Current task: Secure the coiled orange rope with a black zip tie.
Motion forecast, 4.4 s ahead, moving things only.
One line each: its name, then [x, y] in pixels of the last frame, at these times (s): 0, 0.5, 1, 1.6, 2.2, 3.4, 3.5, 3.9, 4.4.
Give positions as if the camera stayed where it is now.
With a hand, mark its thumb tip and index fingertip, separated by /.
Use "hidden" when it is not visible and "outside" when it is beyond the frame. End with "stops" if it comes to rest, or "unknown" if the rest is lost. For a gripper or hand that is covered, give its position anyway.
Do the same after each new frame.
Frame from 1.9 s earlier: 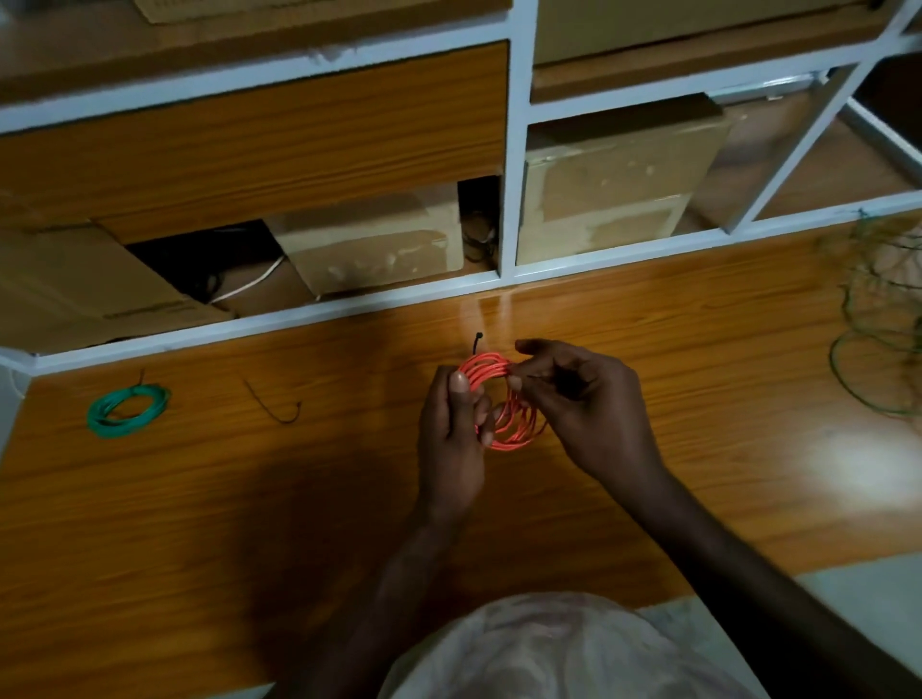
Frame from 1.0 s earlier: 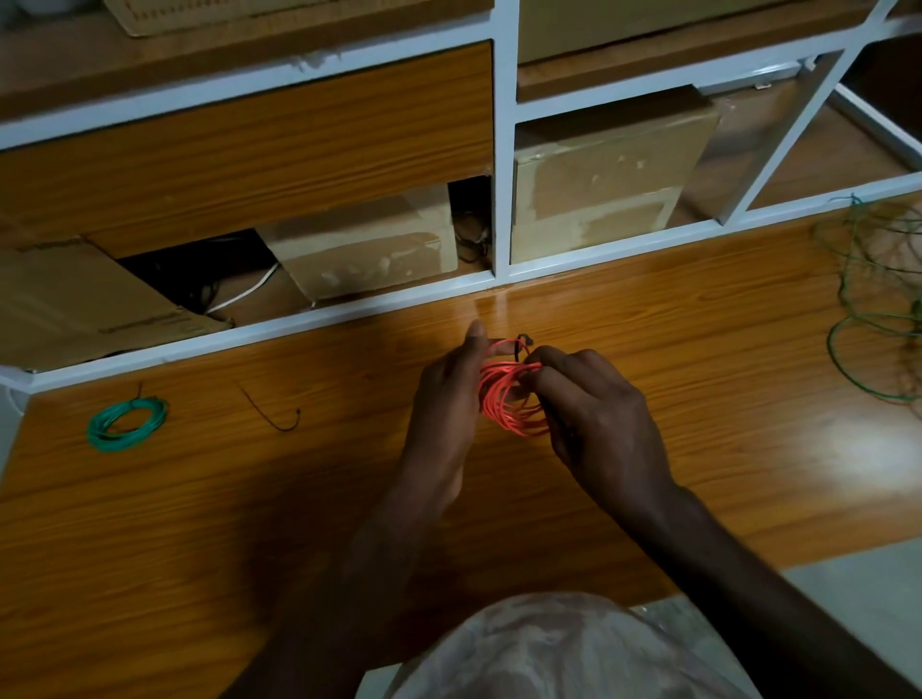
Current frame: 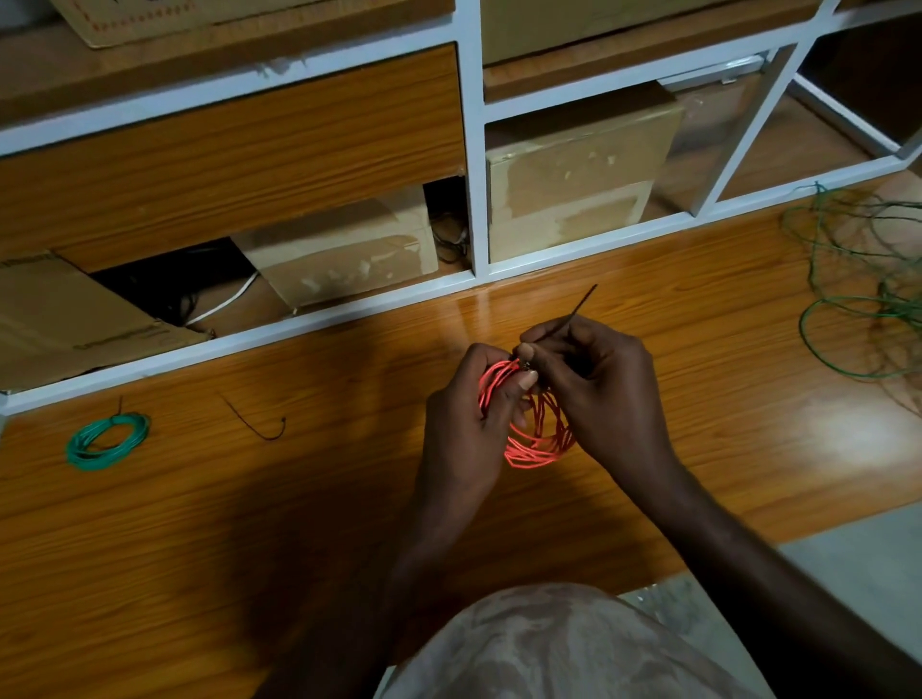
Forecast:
coiled orange rope: [530, 418] [516, 402] [508, 403] [516, 409] [516, 406] [520, 410] [524, 415] [527, 425] [528, 436]
black zip tie: [562, 321] [493, 330] [507, 388] [515, 389] [517, 387] [528, 338] [532, 343] [535, 359] [531, 361]
left hand: [526, 369]/[522, 374] [490, 336]/[501, 363] [483, 327]/[495, 362] [491, 331]/[504, 362] [494, 330]/[504, 364] [513, 344]/[525, 361] [516, 350]/[526, 367] [516, 363]/[525, 371] [509, 354]/[528, 363]
right hand: [532, 348]/[529, 349] [559, 325]/[548, 309] [535, 342]/[530, 347] [536, 330]/[530, 340] [539, 329]/[532, 339] [537, 325]/[529, 311] [540, 329]/[521, 326] [555, 316]/[543, 313] [530, 309]/[527, 310]

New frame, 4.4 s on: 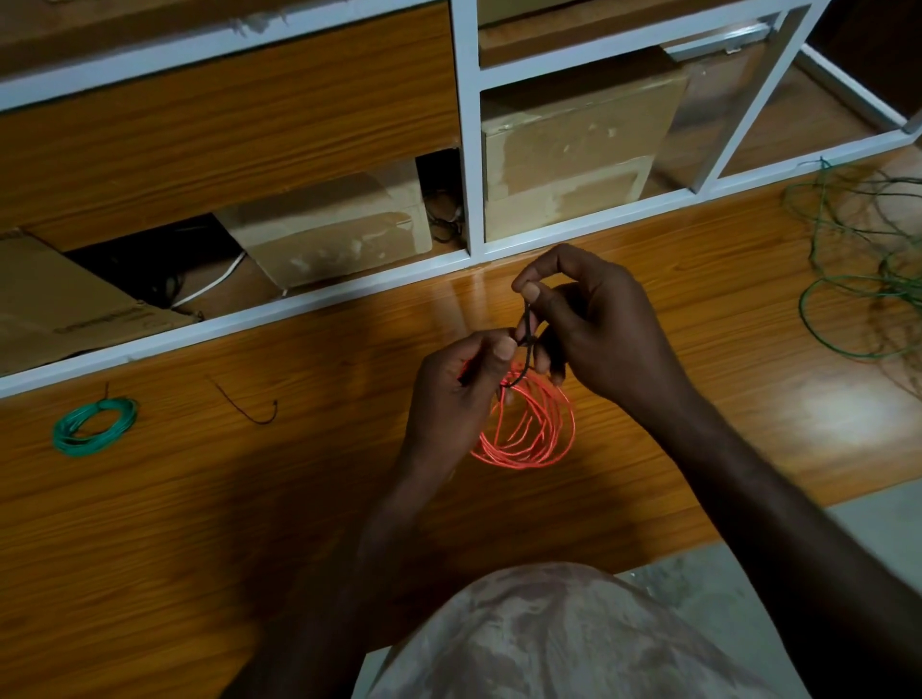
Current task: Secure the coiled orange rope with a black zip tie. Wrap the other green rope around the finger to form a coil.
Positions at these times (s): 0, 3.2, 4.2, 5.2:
coiled orange rope: [526, 419] [56, 518] [80, 530] [80, 530]
black zip tie: [529, 343] [27, 454] [77, 483] [77, 483]
long green rope: [862, 267] [862, 267] [862, 267] outside
left hand: [507, 336]/[526, 345] [11, 465]/[21, 454] [406, 395]/[411, 386] outside
right hand: [528, 288]/[525, 289] [120, 495]/[134, 483] [438, 420]/[429, 423] outside

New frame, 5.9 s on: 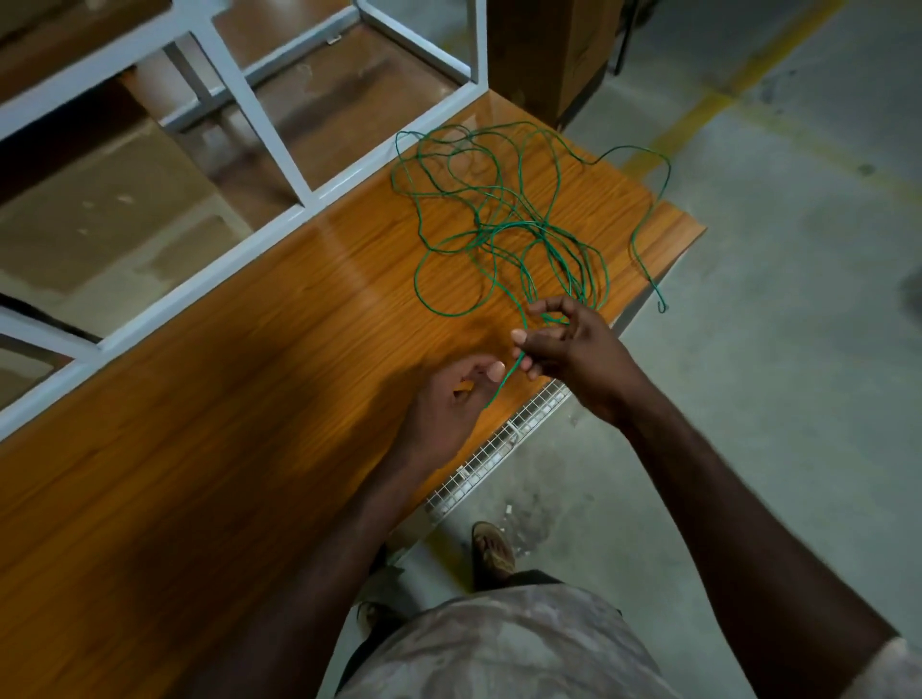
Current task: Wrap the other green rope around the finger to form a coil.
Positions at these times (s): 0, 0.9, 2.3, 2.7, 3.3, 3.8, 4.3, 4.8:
long green rope: [516, 238] [292, 369] [63, 509] [18, 549] [94, 540] [133, 531] [122, 543] [54, 561]
left hand: [498, 366]/[508, 369] [98, 512]/[135, 523] outside outside outside outside/[4, 581] outside outside/[46, 567]
right hand: [516, 339]/[527, 317] [206, 433]/[210, 443] outside outside/[12, 499] outside [35, 448]/[55, 464] [72, 629]/[75, 635] outside

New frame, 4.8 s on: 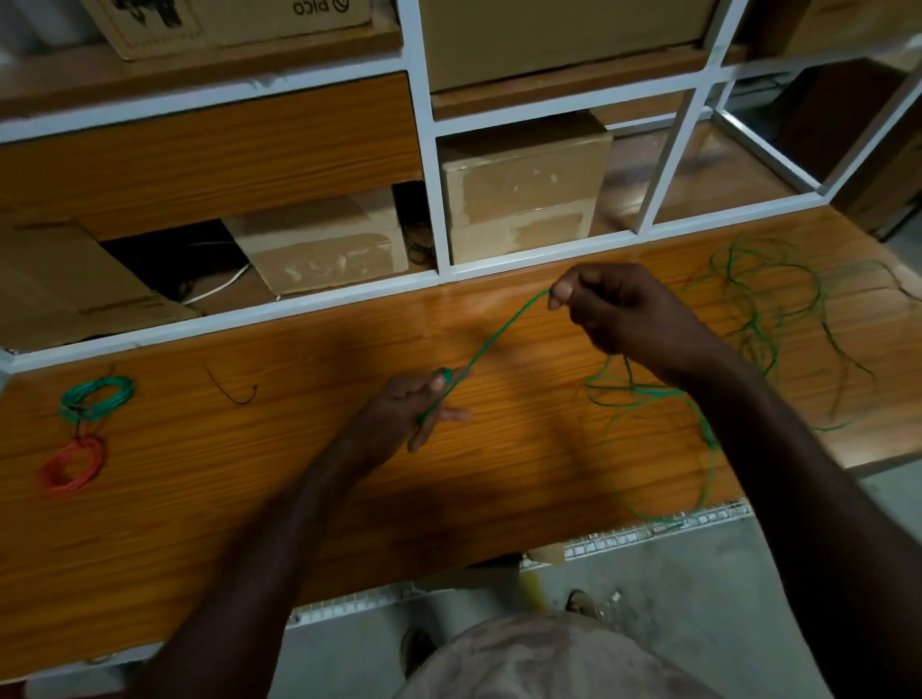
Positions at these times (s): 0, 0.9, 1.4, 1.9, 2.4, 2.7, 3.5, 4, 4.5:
long green rope: [735, 353] [727, 369] [651, 421] [684, 389] [614, 444] [565, 433] [558, 390] [560, 376] [519, 397]
left hand: [447, 379]/[473, 385] [419, 291]/[429, 264] [479, 387]/[521, 379] [412, 285]/[455, 255] [477, 390]/[491, 407] [461, 360]/[503, 362] [364, 345]/[396, 332] [398, 399]/[423, 387] [431, 438]/[460, 435]
right hand: [565, 288]/[556, 310] [490, 431]/[467, 431] [534, 321]/[534, 329] [471, 425]/[446, 441] [538, 372]/[533, 394] [524, 380]/[521, 393] [577, 375]/[579, 378] [602, 363]/[607, 371] [535, 392]/[506, 375]

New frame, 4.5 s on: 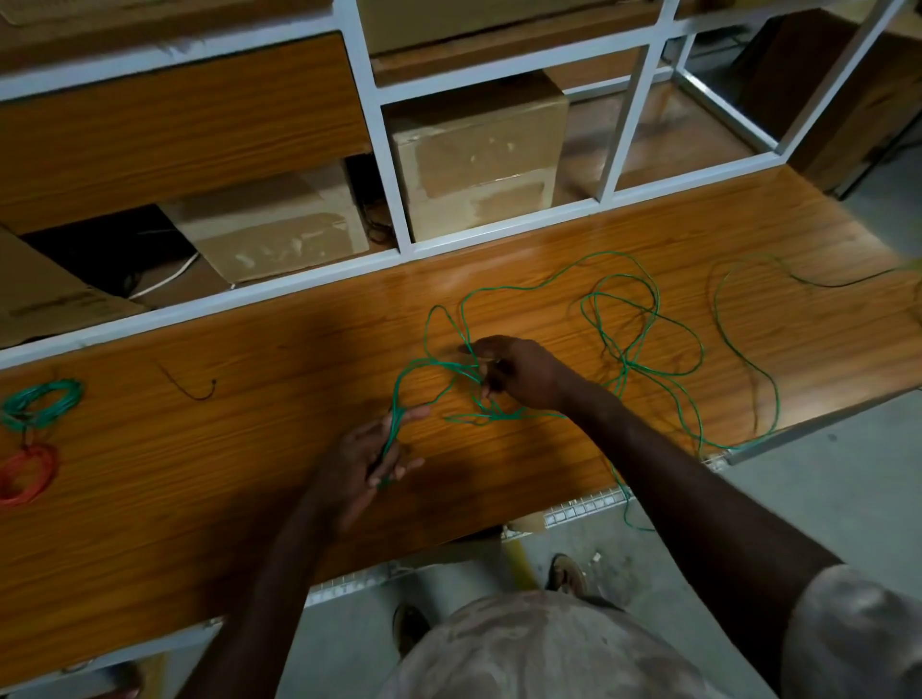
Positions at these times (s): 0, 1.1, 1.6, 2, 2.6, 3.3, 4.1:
long green rope: [483, 375] [493, 419] [515, 395] [504, 397] [463, 385] [480, 426] [516, 412]
left hand: [393, 423]/[424, 417] [350, 379]/[389, 368] [324, 369]/[352, 361] [348, 350]/[376, 346] [300, 383]/[326, 369] [330, 375]/[355, 368] [381, 403]/[412, 400]
right hand: [500, 368]/[470, 353] [514, 419]/[511, 409] [587, 402]/[575, 397] [549, 389]/[542, 361] [503, 396]/[482, 372] [542, 427]/[519, 418] [548, 369]/[544, 384]

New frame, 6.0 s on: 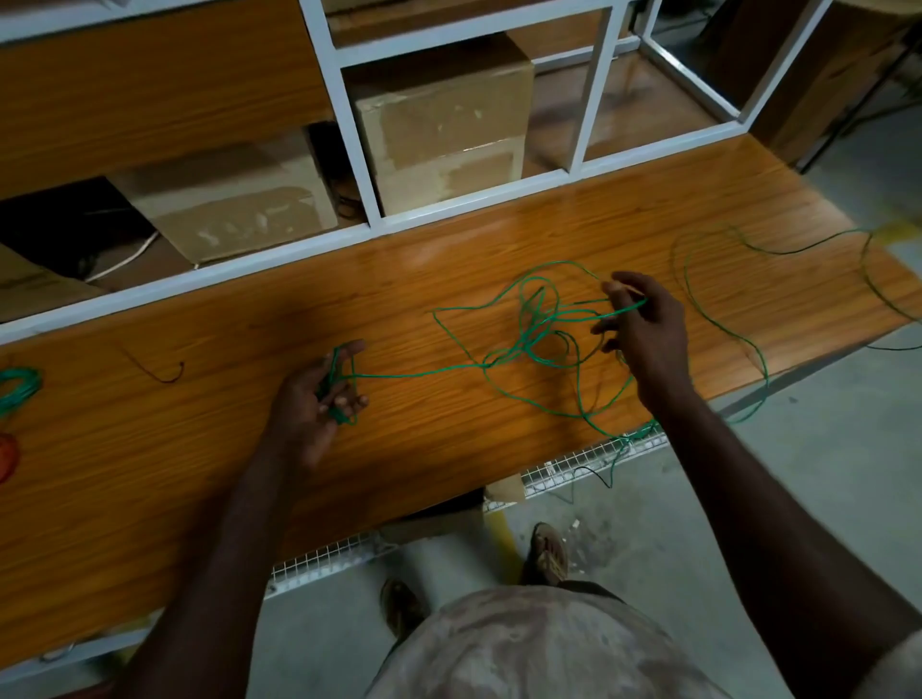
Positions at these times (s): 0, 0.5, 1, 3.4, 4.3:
long green rope: [533, 339] [514, 413] [455, 372] [506, 346] [529, 363]
right hand: [614, 289]/[611, 281] [606, 433]/[586, 429] [491, 461]/[491, 442] [575, 368]/[565, 365] [516, 380]/[521, 382]

